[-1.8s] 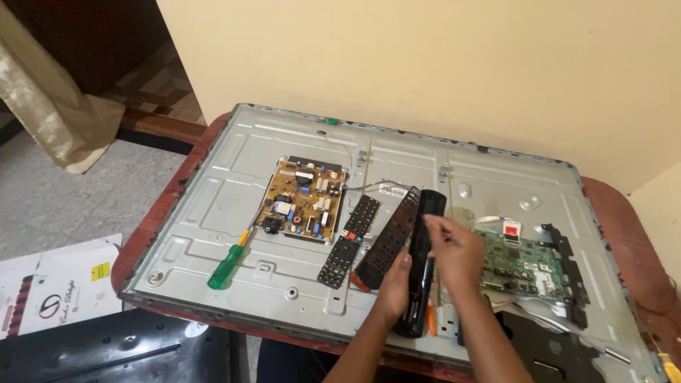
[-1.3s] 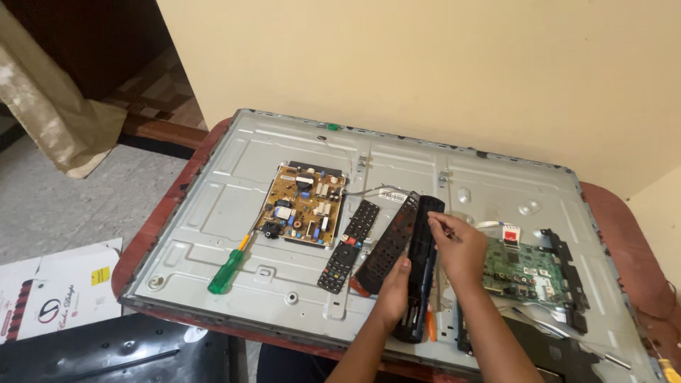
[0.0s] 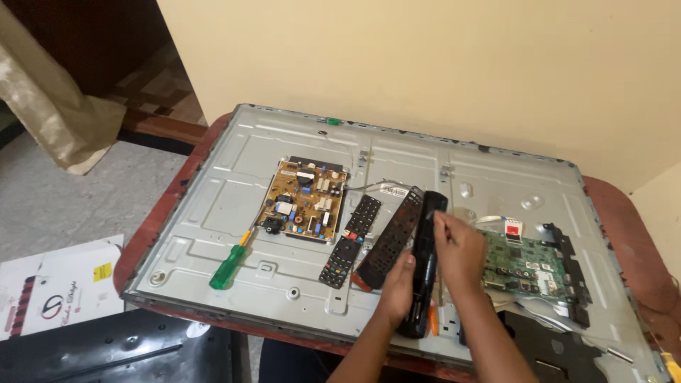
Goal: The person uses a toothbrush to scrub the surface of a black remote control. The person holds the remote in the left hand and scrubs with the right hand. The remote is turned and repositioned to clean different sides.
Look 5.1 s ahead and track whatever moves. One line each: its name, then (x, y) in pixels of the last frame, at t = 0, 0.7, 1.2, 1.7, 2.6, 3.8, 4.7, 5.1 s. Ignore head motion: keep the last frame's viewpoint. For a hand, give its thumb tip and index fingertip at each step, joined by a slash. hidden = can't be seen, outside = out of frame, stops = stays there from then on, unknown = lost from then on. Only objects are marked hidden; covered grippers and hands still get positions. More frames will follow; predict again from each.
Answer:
small thin cleaning stick: hidden (459, 245) (456, 235) (472, 217) (456, 203) (437, 217) (447, 249) (444, 241)
right hand: (438, 219)/(440, 211) (442, 234)/(446, 219) (440, 227)/(443, 220) (457, 207)/(457, 199) (461, 197)/(455, 195) (430, 213)/(426, 203) (430, 236)/(430, 219) (429, 233)/(433, 221)

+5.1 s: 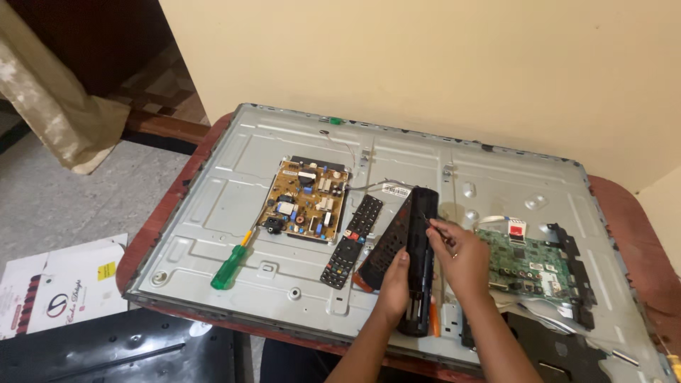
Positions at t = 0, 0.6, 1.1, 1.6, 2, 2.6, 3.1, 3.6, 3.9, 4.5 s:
small thin cleaning stick: (446, 242) (443, 232) (453, 224) (456, 214) (450, 219) (448, 234) (447, 259) (442, 259) (443, 248) (457, 292)
right hand: (430, 233)/(434, 221) (429, 226)/(431, 211) (437, 222)/(440, 217) (441, 209)/(445, 199) (440, 215)/(442, 205) (433, 227)/(437, 217) (431, 247)/(434, 234) (425, 246)/(426, 230) (429, 239)/(430, 226) (439, 278)/(439, 265)

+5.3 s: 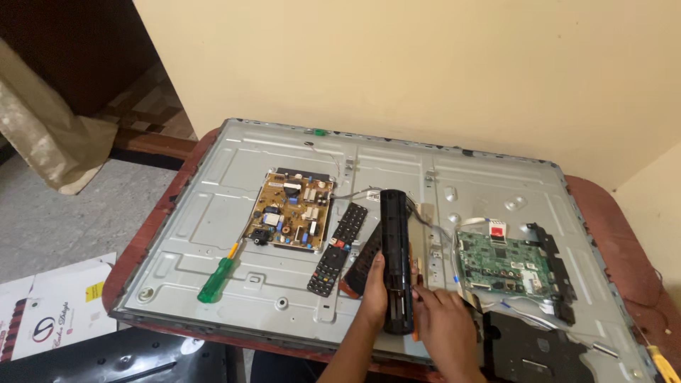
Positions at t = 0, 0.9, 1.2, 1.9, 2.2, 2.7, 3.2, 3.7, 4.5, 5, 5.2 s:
black remote back shell: (396, 262) (390, 266) (391, 253) (395, 252) (399, 254) (400, 250) stops
orange toothbrush: (416, 319) (426, 288) (434, 300) (421, 322) (419, 311) (418, 311) (417, 311) (406, 301) (427, 266) (420, 277) (417, 276)
left hand: (377, 253)/(403, 249) (371, 258)/(402, 263) (377, 246)/(403, 253) (378, 247)/(389, 238) (382, 246)/(391, 238) (385, 243)/(400, 236) (384, 246)/(392, 236) (384, 249)/(394, 237) (386, 246)/(401, 239) stops
right hand: (421, 304)/(419, 286) (430, 308)/(434, 282) (446, 325)/(444, 306) (436, 362)/(428, 324) (430, 350)/(424, 313) (427, 348)/(426, 313) (432, 351)/(426, 314) (419, 331)/(412, 298) (454, 290)/(435, 269) (442, 303)/(430, 281) (435, 297)/(426, 278)

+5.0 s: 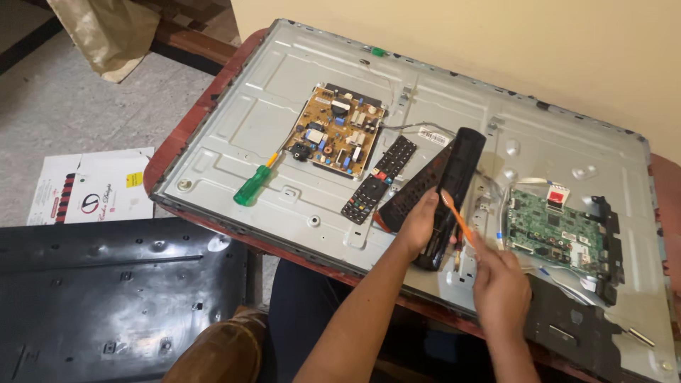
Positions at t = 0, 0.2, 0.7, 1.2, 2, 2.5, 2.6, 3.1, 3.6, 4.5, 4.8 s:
orange toothbrush: (465, 229) (463, 227) (467, 228) (457, 245) (444, 241) (440, 237) (445, 232) (455, 229) (467, 234) (455, 259) (475, 257)
left hand: (433, 192)/(451, 194) (431, 194)/(449, 193) (434, 194)/(450, 192) (429, 197)/(445, 191) (427, 191)/(440, 183) (425, 193)/(439, 186) (427, 193)/(437, 188) (430, 197)/(447, 193) stops
right hand: (483, 260)/(475, 235) (477, 252)/(472, 232) (484, 260)/(476, 234) (474, 274)/(466, 246) (450, 264)/(448, 239) (445, 262)/(446, 236) (452, 258)/(450, 233) (466, 260)/(464, 234) (477, 268)/(474, 238) (473, 289)/(462, 261) (497, 288)/(483, 259)

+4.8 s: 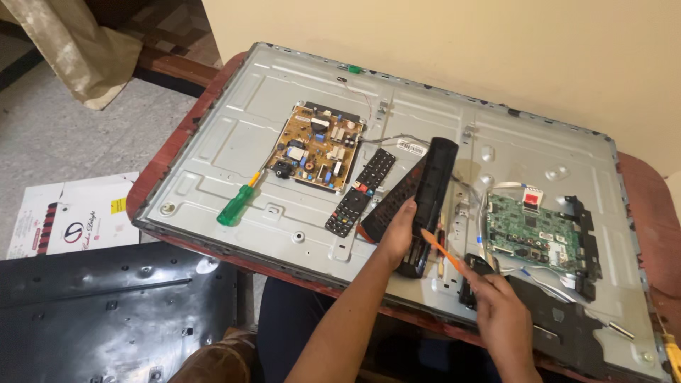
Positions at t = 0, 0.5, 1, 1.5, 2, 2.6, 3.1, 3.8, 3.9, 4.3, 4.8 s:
black remote back shell: (429, 207) (429, 207) (427, 206) (428, 208) (430, 213) (428, 210) (429, 212) (427, 206) (423, 205) (423, 216) (420, 220)
orange toothbrush: (455, 262) (461, 259) (448, 252) (445, 226) (451, 192) (451, 196) (444, 191) (433, 221) (444, 228) (465, 237) (462, 252)
left hand: (412, 201)/(431, 199) (411, 203)/(431, 201) (411, 201)/(425, 195) (413, 202)/(423, 194) (415, 207)/(427, 200) (412, 205)/(429, 198) (413, 207)/(426, 199) (408, 201)/(425, 191) (408, 204)/(424, 193) (427, 217)/(425, 212) (428, 218)/(424, 209)
right hand: (479, 291)/(464, 264) (486, 293)/(472, 264) (460, 281)/(456, 259) (445, 256)/(451, 229) (448, 214)/(453, 193) (455, 216)/(455, 195) (448, 214)/(449, 190) (438, 248)/(440, 221) (446, 254)/(452, 231) (462, 266)/(472, 245) (464, 277)/(472, 254)

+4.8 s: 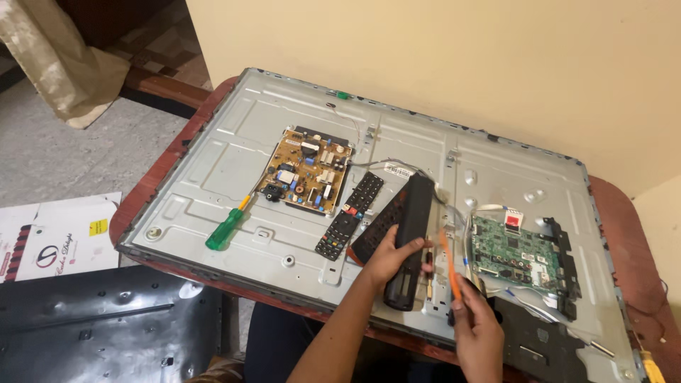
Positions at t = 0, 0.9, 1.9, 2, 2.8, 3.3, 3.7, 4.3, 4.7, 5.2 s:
orange toothbrush: (452, 274) (453, 243) (433, 246) (431, 255) (439, 240) (442, 221) (463, 206) (456, 231) (435, 241) (449, 230)
left hand: (419, 241)/(415, 232) (397, 226)/(417, 230) (385, 217)/(421, 224) (383, 219)/(417, 223) (405, 225)/(423, 232) (406, 226)/(426, 232) (408, 227)/(424, 224) (402, 226)/(422, 231) (393, 221)/(424, 231) (395, 224)/(424, 233)
right hand: (455, 299)/(462, 276) (470, 270)/(462, 249) (451, 269)/(441, 248) (449, 278)/(438, 257) (454, 270)/(445, 246) (453, 247)/(448, 225) (472, 227)/(465, 208) (465, 263)/(456, 235) (457, 272)/(445, 250) (468, 253)/(460, 244)

